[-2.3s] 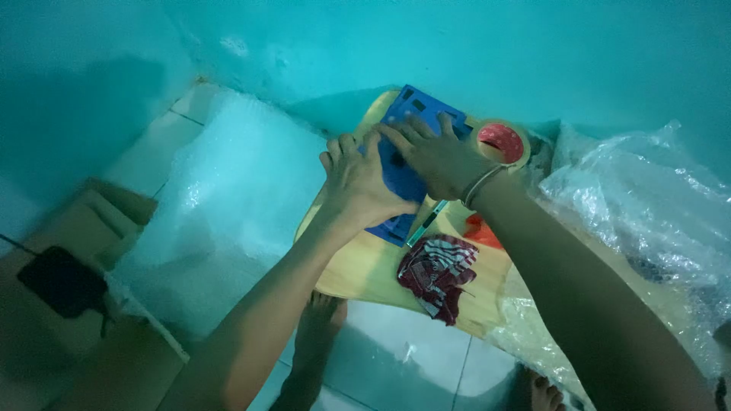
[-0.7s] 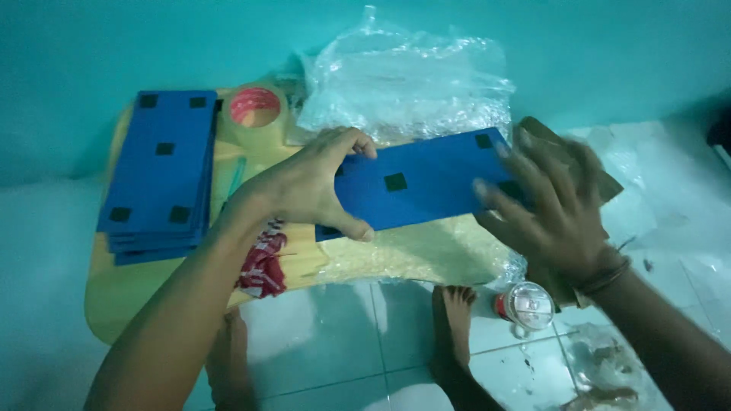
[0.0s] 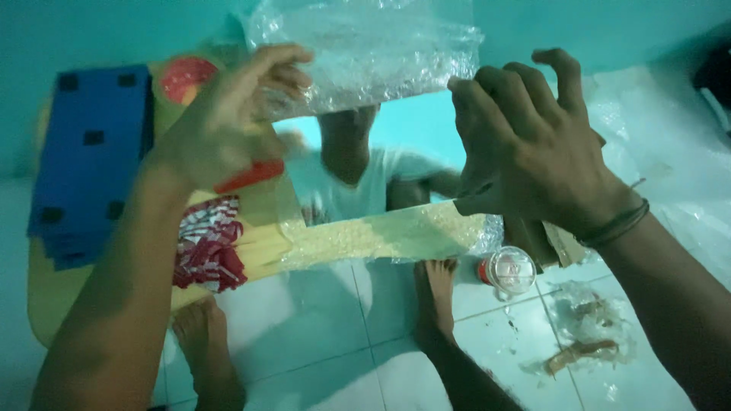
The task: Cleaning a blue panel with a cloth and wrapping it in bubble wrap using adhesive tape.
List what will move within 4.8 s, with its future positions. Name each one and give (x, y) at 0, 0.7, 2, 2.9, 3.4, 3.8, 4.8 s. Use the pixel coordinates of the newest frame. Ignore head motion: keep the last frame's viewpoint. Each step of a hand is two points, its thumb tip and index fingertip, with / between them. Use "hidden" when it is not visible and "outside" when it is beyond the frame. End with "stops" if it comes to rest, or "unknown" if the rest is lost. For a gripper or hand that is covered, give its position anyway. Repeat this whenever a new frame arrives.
blue-backed mirror panel: (383, 158) (392, 181) (397, 191) stops
red and white checkered cloth: (208, 244) (208, 244) (208, 244) (208, 244) (208, 244) (208, 244) (373, 205)
left hand: (301, 158)/(305, 56) (347, 241)/(351, 129) (343, 250)/(346, 165) (341, 253)/(344, 163) (335, 250)/(343, 158) (225, 191)/(221, 148) (354, 212)/(374, 209)
right hand: (455, 184)/(452, 76) (496, 229)/(457, 113) (470, 236)/(441, 144) (485, 227)/(451, 145) (497, 232)/(468, 136) (457, 227)/(481, 148) (468, 230)/(490, 217)

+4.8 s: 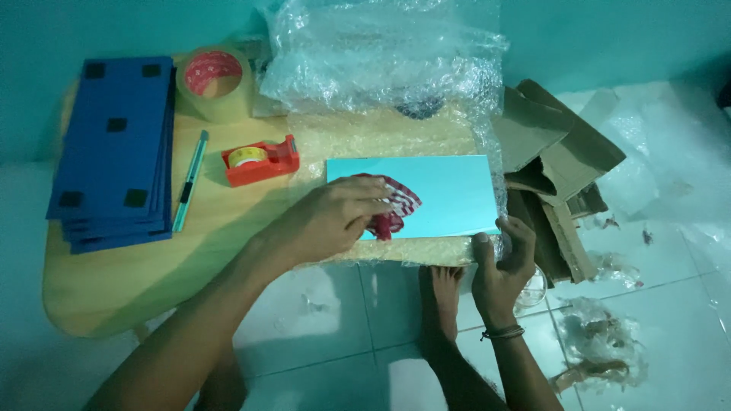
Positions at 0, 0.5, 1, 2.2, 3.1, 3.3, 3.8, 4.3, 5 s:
red and white checkered cloth: (387, 204) (394, 213) (398, 212) (489, 192) (414, 215) (388, 217) (380, 177) (434, 158) (503, 188)
left hand: (368, 211)/(387, 209) (367, 228)/(391, 221) (368, 230)/(391, 225) (458, 208)/(487, 196) (377, 224)/(405, 232) (350, 224)/(387, 234) (337, 206)/(372, 182) (433, 202)/(429, 189) (495, 209)/(494, 200)

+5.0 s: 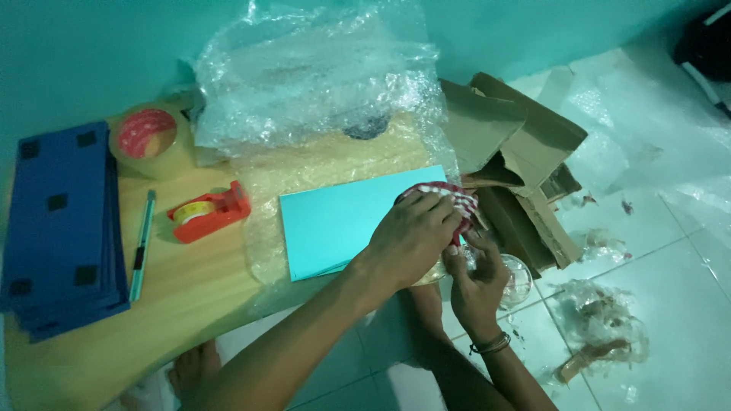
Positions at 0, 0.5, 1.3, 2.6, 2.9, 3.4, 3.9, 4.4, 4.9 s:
red and white checkered cloth: (450, 204) (391, 232) (312, 215) (405, 198) (431, 198) (368, 247) (313, 250) (318, 204) (405, 175)
left hand: (452, 221)/(452, 211) (385, 261)/(393, 244) (301, 258)/(314, 217) (394, 229)/(408, 209) (421, 219)/(440, 207) (348, 282)/(358, 272) (292, 291)/(311, 268) (308, 243)/(311, 233) (408, 213)/(404, 210)

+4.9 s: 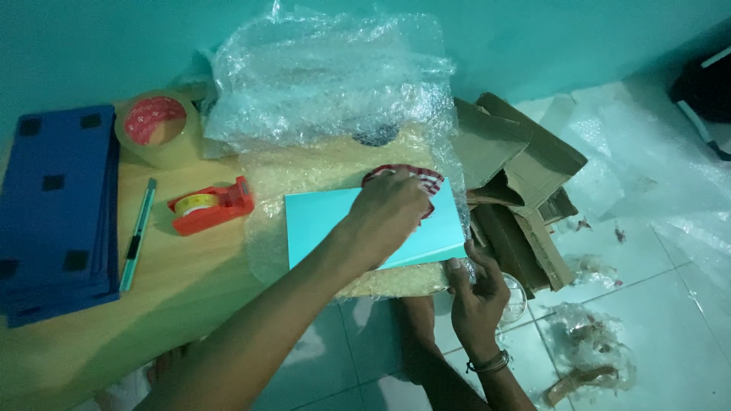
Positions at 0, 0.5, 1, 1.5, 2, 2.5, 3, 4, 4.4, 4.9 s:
red and white checkered cloth: (416, 183) (431, 191) (389, 243) (313, 243) (324, 208) (398, 194) (430, 192) (452, 231) (418, 243) (357, 251)
left hand: (416, 221)/(412, 218) (436, 225)/(438, 218) (371, 269)/(381, 261) (288, 265)/(309, 264) (320, 251)/(327, 231) (381, 225)/(396, 215) (426, 217)/(431, 215) (443, 251)/(457, 252) (414, 263)/(422, 252) (350, 266)/(363, 264)

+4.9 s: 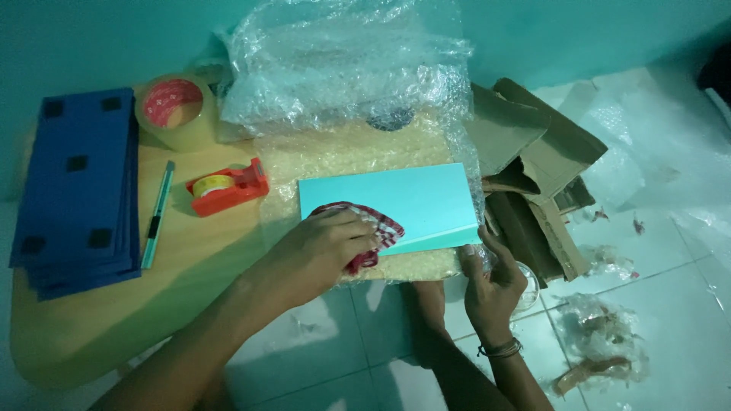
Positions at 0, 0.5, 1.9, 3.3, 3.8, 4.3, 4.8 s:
red and white checkered cloth: (370, 233) (334, 235) (452, 181) (379, 209) (449, 181) (454, 226) (342, 245)
left hand: (363, 248)/(376, 246) (317, 274)/(338, 247) (442, 201)/(452, 197) (358, 226)/(372, 232) (447, 203)/(443, 205) (433, 240)/(435, 248) (312, 262)/(337, 267)

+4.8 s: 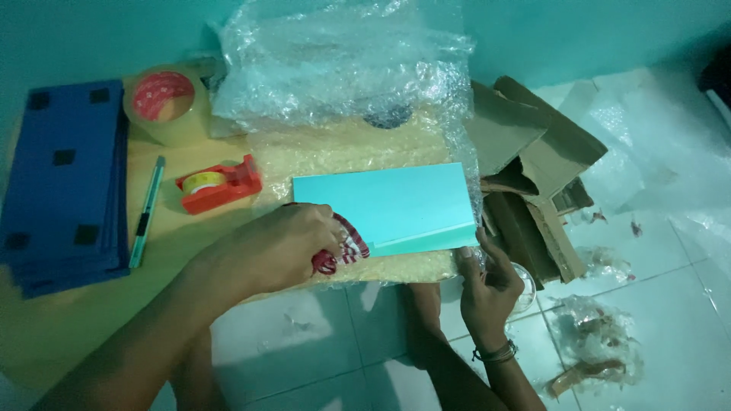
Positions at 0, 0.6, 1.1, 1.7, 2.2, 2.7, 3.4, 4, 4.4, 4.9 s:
red and white checkered cloth: (340, 242) (340, 183) (426, 176) (470, 203) (427, 206) (411, 197) (373, 223) (340, 220) (338, 202) (354, 223)
left hand: (309, 259)/(335, 264) (318, 206)/(333, 202) (413, 207)/(422, 195) (454, 230)/(481, 220) (393, 222)/(430, 219) (384, 212)/(420, 212) (344, 253)/(378, 246) (311, 247)/(346, 238) (296, 223)/(346, 211) (337, 246)/(352, 250)

